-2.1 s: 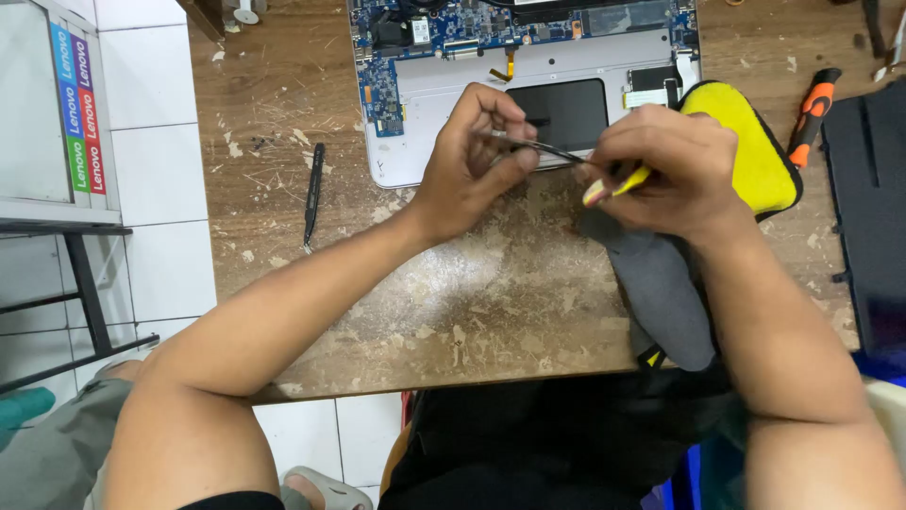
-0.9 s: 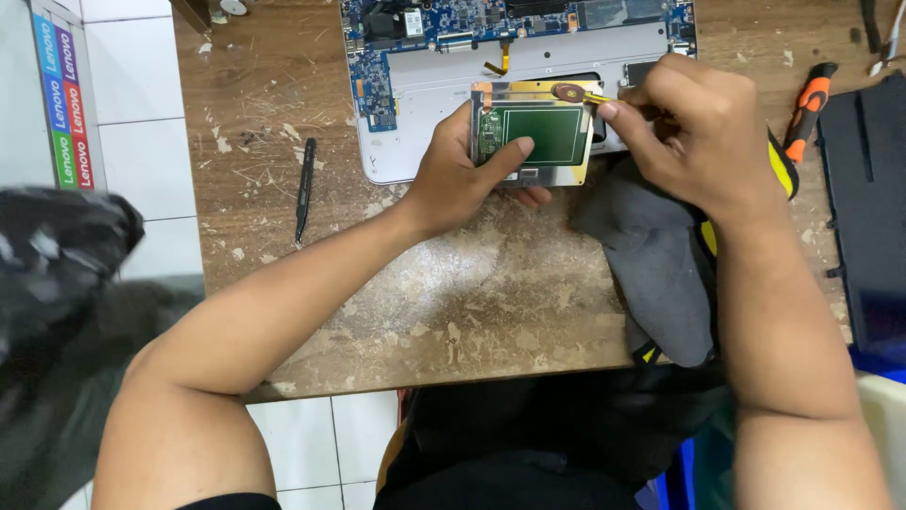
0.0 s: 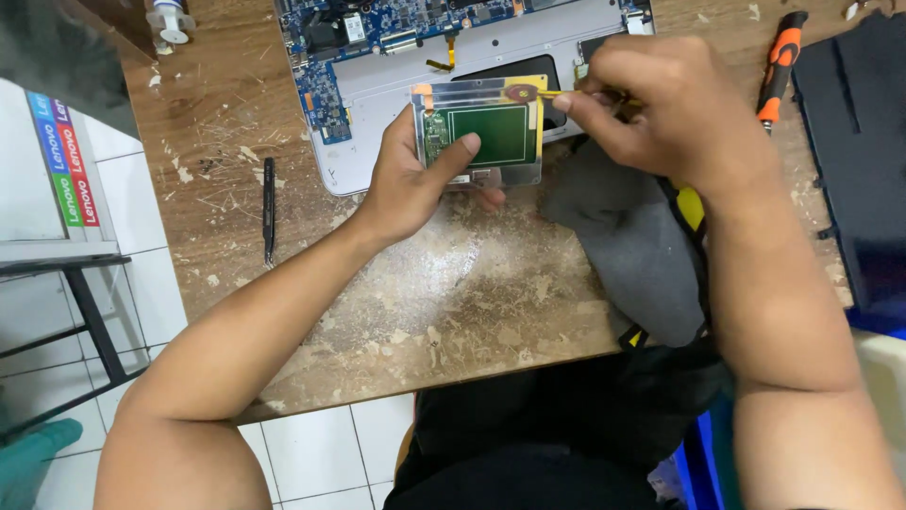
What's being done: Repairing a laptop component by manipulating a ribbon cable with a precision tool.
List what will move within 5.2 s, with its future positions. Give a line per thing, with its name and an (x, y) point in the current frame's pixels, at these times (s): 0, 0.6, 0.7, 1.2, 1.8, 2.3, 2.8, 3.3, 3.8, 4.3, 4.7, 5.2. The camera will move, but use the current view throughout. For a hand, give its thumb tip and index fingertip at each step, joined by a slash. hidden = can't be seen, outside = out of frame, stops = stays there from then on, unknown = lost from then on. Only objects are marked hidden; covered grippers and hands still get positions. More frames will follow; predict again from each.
green touchpad board with metal frame: (480, 133) (472, 126) (472, 122) (473, 123) (470, 125) (471, 122) (470, 122) (467, 117) (471, 126) (506, 159) (504, 167) (509, 207)
yellow-handled toothbrush: (573, 96) (580, 112) (582, 98) (577, 90) (587, 79) (594, 89) (589, 134) (585, 112) (587, 90) (604, 60) (591, 116) (574, 78)
left hand: (474, 139)/(470, 112) (459, 123)/(452, 107) (456, 121)/(449, 109) (458, 124)/(453, 101) (452, 122)/(454, 98) (449, 115)/(456, 92) (450, 117)/(454, 91) (447, 114)/(450, 95) (454, 122)/(459, 98) (486, 159)/(504, 126) (493, 162)/(494, 141) (515, 198)/(529, 158)
right hand: (561, 97)/(613, 104) (570, 120)/(616, 121) (569, 99)/(616, 105) (568, 92)/(622, 97) (575, 81)/(632, 92) (579, 94)/(635, 105) (584, 142)/(624, 137) (569, 118)/(614, 125) (571, 95)/(624, 101) (587, 55)/(625, 71) (572, 121)/(600, 125) (561, 77)/(586, 89)

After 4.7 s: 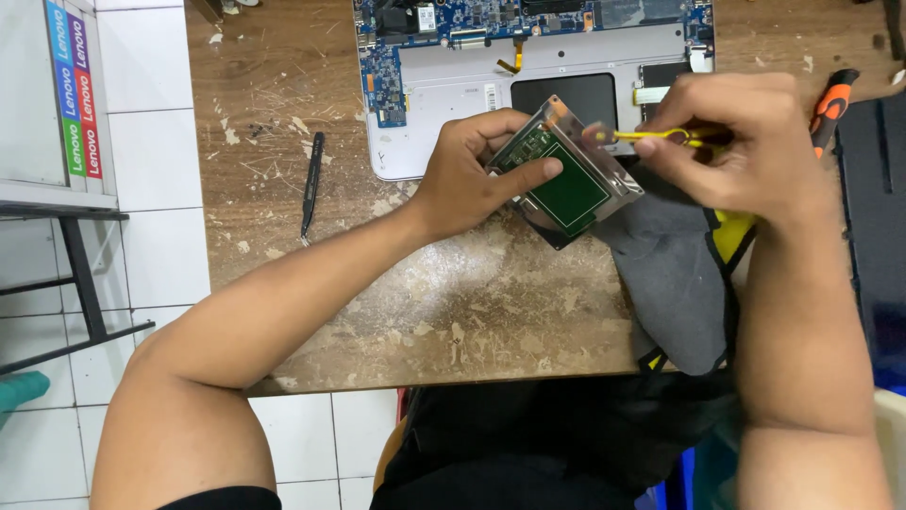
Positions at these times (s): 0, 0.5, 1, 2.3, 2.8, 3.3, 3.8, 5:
green touchpad board with metal frame: (563, 173) (558, 213) (538, 175) (541, 221) (538, 214) (536, 222) (532, 224) (543, 224)
yellow-handled toothbrush: (654, 136) (639, 98) (628, 119) (593, 141) (640, 165) (588, 160) (575, 173) (587, 155)
left hand: (555, 166)/(557, 146) (567, 205)/(585, 168) (546, 147)/(536, 140) (563, 200)/(574, 182) (558, 188)/(565, 179) (564, 199)/(574, 182) (559, 203)/(572, 190) (569, 202)/(561, 193)
right hand: (635, 138)/(661, 146) (627, 95)/(649, 110) (615, 123)/(641, 126) (589, 144)/(613, 150) (649, 164)/(679, 170) (583, 166)/(604, 174) (575, 175)/(598, 181) (587, 160)/(592, 163)

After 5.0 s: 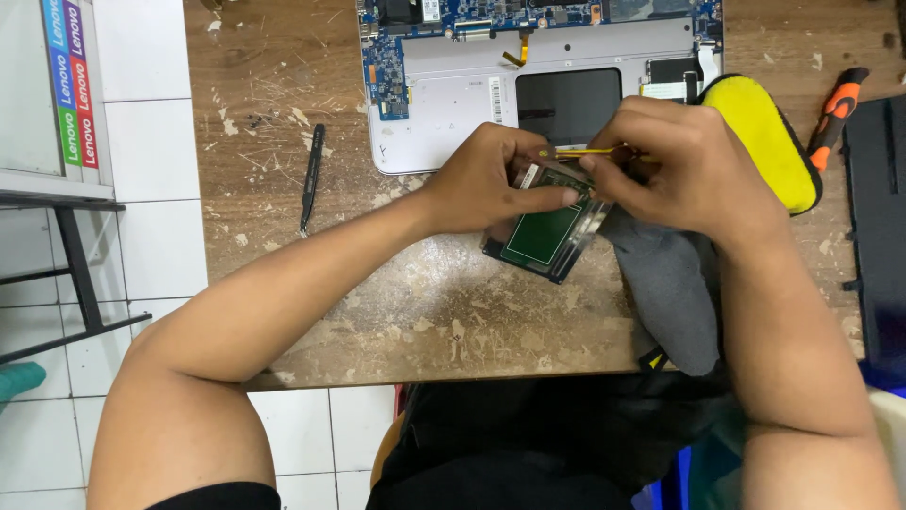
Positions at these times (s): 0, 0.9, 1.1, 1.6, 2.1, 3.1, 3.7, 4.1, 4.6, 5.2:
green touchpad board with metal frame: (548, 221) (540, 154) (543, 165) (547, 138) (547, 150) (546, 159) (545, 165) (551, 163) (554, 171) (554, 181)
yellow-handled toothbrush: (595, 152) (591, 122) (590, 115) (600, 101) (591, 126) (582, 124) (575, 148) (599, 126) (602, 137) (631, 122)
left hand: (575, 199)/(566, 190) (488, 75)/(550, 82) (490, 82)/(556, 93) (507, 91)/(592, 129) (520, 104)/(592, 162) (532, 113)/(588, 167) (529, 121)/(587, 163) (531, 118)/(592, 178) (531, 119)/(589, 177) (536, 128)/(595, 175)
right hand: (594, 157)/(599, 160) (596, 129)/(603, 119) (597, 120)/(600, 103) (600, 107)/(613, 91) (603, 121)/(611, 119) (596, 116)/(615, 125) (585, 140)/(607, 151) (610, 116)/(631, 130) (617, 135)/(623, 136) (650, 118)/(661, 118)

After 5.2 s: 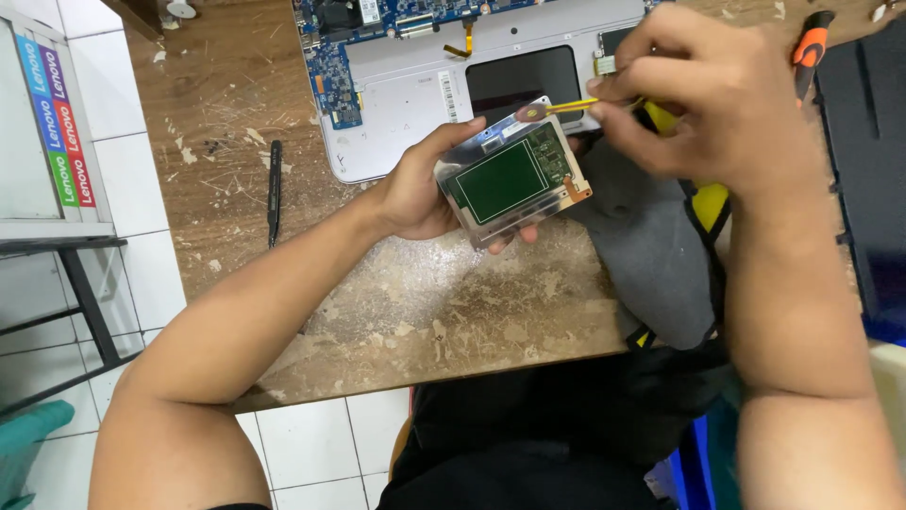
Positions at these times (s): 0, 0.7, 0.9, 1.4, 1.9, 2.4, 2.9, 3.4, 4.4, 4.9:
green touchpad board with metal frame: (511, 173) (513, 175) (512, 174) (511, 174) (510, 171) (508, 149) (479, 106) (445, 108) (461, 106) (455, 104)
yellow-handled toothbrush: (580, 103) (587, 107) (599, 94) (584, 115) (604, 91) (550, 111) (533, 135) (532, 146) (546, 149) (552, 134)
left hand: (482, 123)/(555, 162) (486, 125)/(558, 159) (481, 122)/(555, 175) (479, 122)/(553, 176) (478, 120)/(557, 170) (475, 116)/(550, 139) (497, 173)/(451, 18) (513, 163)/(413, 46) (513, 168)/(431, 38) (506, 176)/(431, 35)
right hand: (599, 96)/(610, 96) (596, 100)/(615, 106) (610, 91)/(634, 93) (596, 110)/(616, 114) (616, 85)/(625, 86) (560, 107)/(577, 115) (536, 137)/(545, 131) (537, 145)/(550, 142) (544, 144)/(561, 141) (554, 132)/(572, 135)

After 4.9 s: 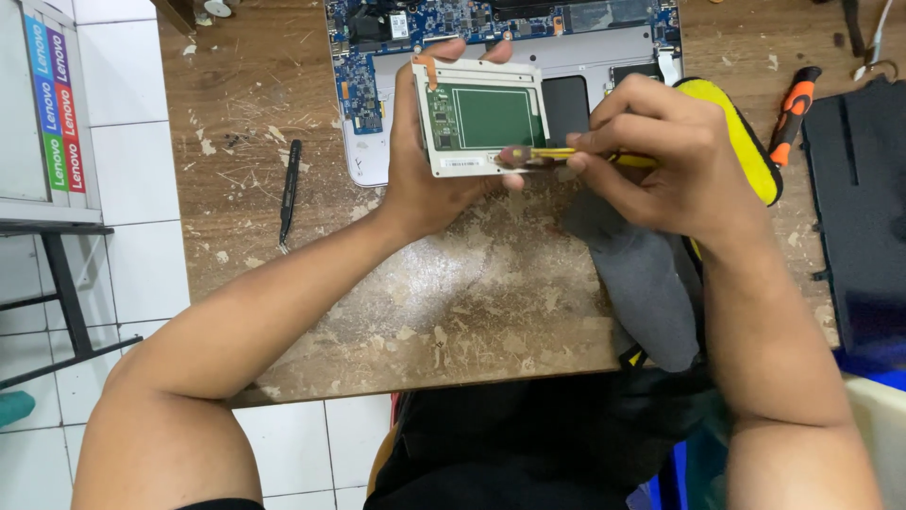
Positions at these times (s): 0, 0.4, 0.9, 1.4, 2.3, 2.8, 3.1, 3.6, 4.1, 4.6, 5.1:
green touchpad board with metal frame: (480, 118) (470, 108) (469, 108) (470, 107) (484, 123) (501, 188) (501, 186) (507, 184) (505, 193) (499, 191) (495, 191)
yellow-handled toothbrush: (566, 153) (582, 149) (597, 144) (594, 140) (589, 106) (577, 140) (581, 129) (573, 135) (549, 149) stops
left hand: (522, 188)/(463, 52) (515, 175)/(452, 46) (512, 173)/(453, 50) (506, 174)/(453, 51) (483, 126)/(484, 60) (506, 192)/(541, 151) (506, 187)/(543, 148) (508, 185)/(523, 154) (502, 195)/(524, 161) (494, 193)/(512, 162) (489, 190)/(513, 165)
right hand: (568, 151)/(585, 156) (580, 149)/(599, 152) (593, 145)/(613, 143) (590, 138)/(609, 139) (588, 106)/(605, 102) (580, 140)/(591, 138) (585, 127)/(605, 131) (578, 129)/(600, 138) (553, 148)/(566, 149) (550, 156)/(564, 152) (551, 158)/(567, 156)

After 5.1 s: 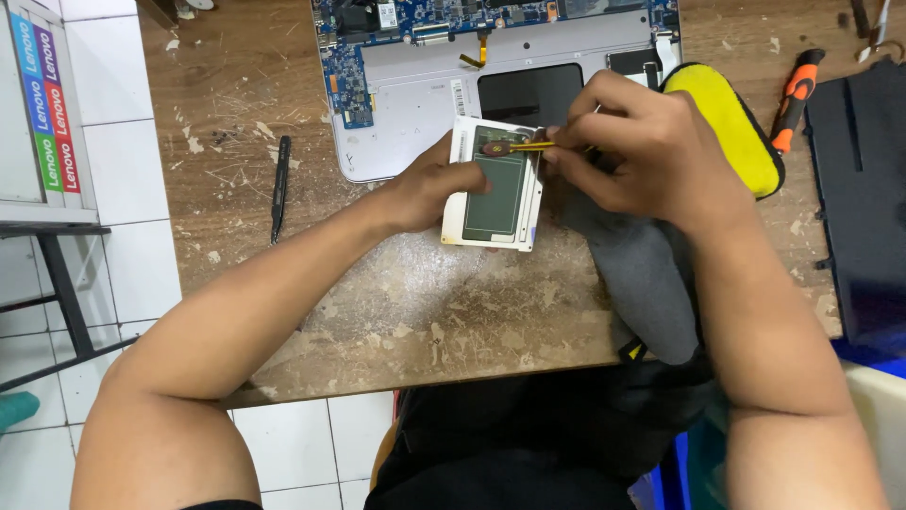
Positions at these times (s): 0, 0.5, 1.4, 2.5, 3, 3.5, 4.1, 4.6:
green touchpad board with metal frame: (493, 184) (508, 174) (506, 175) stops
yellow-handled toothbrush: (549, 144) (550, 126) (545, 134) (545, 128) (548, 135) (553, 135) (544, 134) (559, 126)
left hand: (486, 184)/(510, 157) (493, 156)/(534, 175) (488, 158)/(512, 170) (487, 158)/(514, 167) (499, 163)/(549, 163) (485, 159)/(526, 186) (484, 161)/(517, 194) (478, 151)/(534, 164)
right hand: (549, 149)/(565, 147) (557, 127)/(566, 119) (547, 132)/(573, 139) (544, 124)/(571, 131) (547, 131)/(577, 141) (552, 132)/(583, 141) (544, 131)/(571, 140) (559, 121)/(594, 129)

